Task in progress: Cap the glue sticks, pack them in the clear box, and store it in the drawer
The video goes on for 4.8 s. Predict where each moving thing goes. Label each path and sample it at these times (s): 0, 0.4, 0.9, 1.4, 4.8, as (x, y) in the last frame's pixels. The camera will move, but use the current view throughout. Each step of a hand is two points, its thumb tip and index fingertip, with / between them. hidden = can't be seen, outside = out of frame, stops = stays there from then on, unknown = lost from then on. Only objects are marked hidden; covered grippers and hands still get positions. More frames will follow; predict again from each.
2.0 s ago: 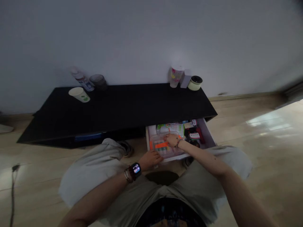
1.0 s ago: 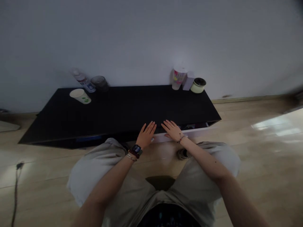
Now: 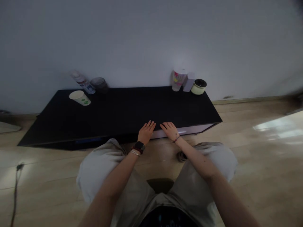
left hand: (151, 131)/(156, 123) (152, 134)/(157, 125) (108, 98)/(111, 87) (123, 107)/(122, 97) (149, 145)/(157, 142)
right hand: (164, 129)/(159, 125) (163, 132)/(159, 125) (174, 106)/(166, 91) (171, 105)/(172, 93) unknown

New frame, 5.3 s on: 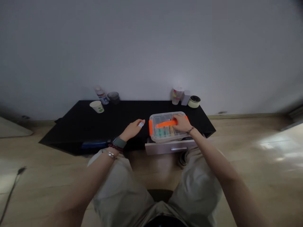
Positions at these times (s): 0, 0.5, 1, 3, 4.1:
clear box with orange latches: (169, 129) (154, 114) (153, 113) (137, 108) (130, 101)
clear lid with orange handle: (168, 124) (153, 110) (153, 110) (182, 119) (183, 118)
left hand: (145, 121)/(145, 124) (140, 113)/(137, 113) (138, 111)/(136, 111) (123, 110)/(123, 115) (132, 116)/(136, 115)
right hand: (173, 125)/(172, 122) (158, 112)/(155, 108) (168, 107)/(168, 111) (179, 118)/(182, 118) (124, 112)/(123, 110)

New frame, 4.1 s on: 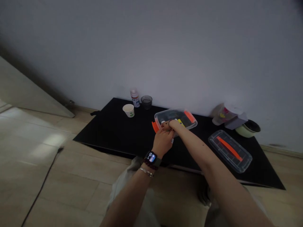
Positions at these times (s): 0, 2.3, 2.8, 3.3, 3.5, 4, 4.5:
green glue stick: (164, 124) hidden (187, 133) stops
green glue stick: hidden (166, 121) (204, 150) (204, 160) (191, 144) hidden hidden
white glue cap: hidden (165, 118) (211, 146) (236, 133) (202, 136) (208, 129) (208, 129)
left hand: (170, 137)/(173, 134) (182, 138)/(186, 135) (202, 155)/(199, 146) (204, 159)/(201, 166) (189, 149)/(188, 147) (187, 142)/(188, 140) (191, 141)/(192, 136)
right hand: (158, 124)/(157, 121) (169, 127)/(170, 123) (201, 145)/(202, 144) (230, 129)/(226, 133) (199, 137)/(200, 137) (173, 125)/(171, 122) unknown

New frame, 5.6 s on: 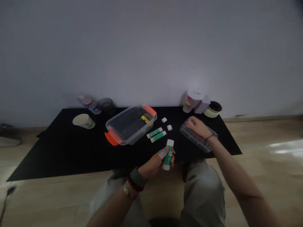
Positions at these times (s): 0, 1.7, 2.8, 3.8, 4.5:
green glue stick: (168, 155) (174, 129) stops
yellow glue stick: (145, 119) (141, 122) (161, 163) hidden (168, 129)
yellow glue cap: (143, 117) (140, 122) (210, 117) (152, 130) (152, 130)
left hand: (167, 148)/(172, 157) (151, 140)/(153, 135) (162, 152)/(166, 167) (161, 149)/(163, 144) (160, 151)/(162, 145)

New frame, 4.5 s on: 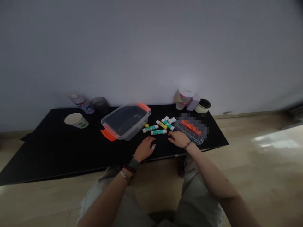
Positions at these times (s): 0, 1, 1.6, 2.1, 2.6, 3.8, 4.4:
green glue stick: (159, 132) (159, 132) (159, 132) (159, 132) (158, 132) (155, 140) (153, 139)
left hand: (154, 145)/(156, 140) (121, 121)/(133, 145) (138, 128)/(141, 142) (139, 127)/(142, 141) (152, 133)/(150, 145) (154, 145)/(151, 144) (152, 143)/(150, 140)
right hand: (168, 139)/(168, 136) (201, 112)/(191, 136) (182, 123)/(179, 137) (181, 122)/(178, 136) (162, 133)/(163, 132) (172, 122)/(172, 120) (169, 122)/(170, 121)

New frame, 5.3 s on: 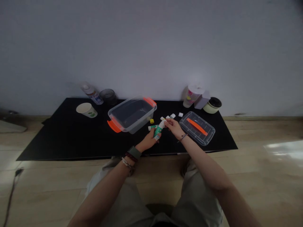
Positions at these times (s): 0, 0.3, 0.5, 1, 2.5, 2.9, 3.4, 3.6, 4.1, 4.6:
green glue stick: (153, 127) (153, 127) (153, 127) (153, 127) hidden (159, 145) (160, 135) (160, 137) (163, 137) (166, 135)
green glue stick: (158, 131) (159, 134) (163, 137) (162, 140) (159, 142) (149, 129) (133, 113) (132, 118) (130, 121) (128, 123)
white glue cap: (162, 124) (165, 127) hidden hidden hidden (153, 123) (137, 113) (136, 119) (131, 119) (125, 120)
left hand: (161, 134)/(159, 132) (163, 133)/(161, 135) (165, 137)/(163, 141) (163, 141)/(161, 139) (163, 141)/(161, 143) (150, 131)/(149, 128) (130, 116)/(132, 113) (130, 117)/(132, 118) (134, 121)/(132, 122) (161, 140)/(163, 130)
right hand: (163, 122)/(164, 121) (163, 127)/(163, 127) (164, 127)/(166, 133) (163, 131)/(164, 136) (160, 131)/(163, 138) (163, 149)/(162, 141) (164, 140)/(164, 135) (164, 141)/(164, 136) (166, 140)/(165, 135) (162, 139)/(161, 134)

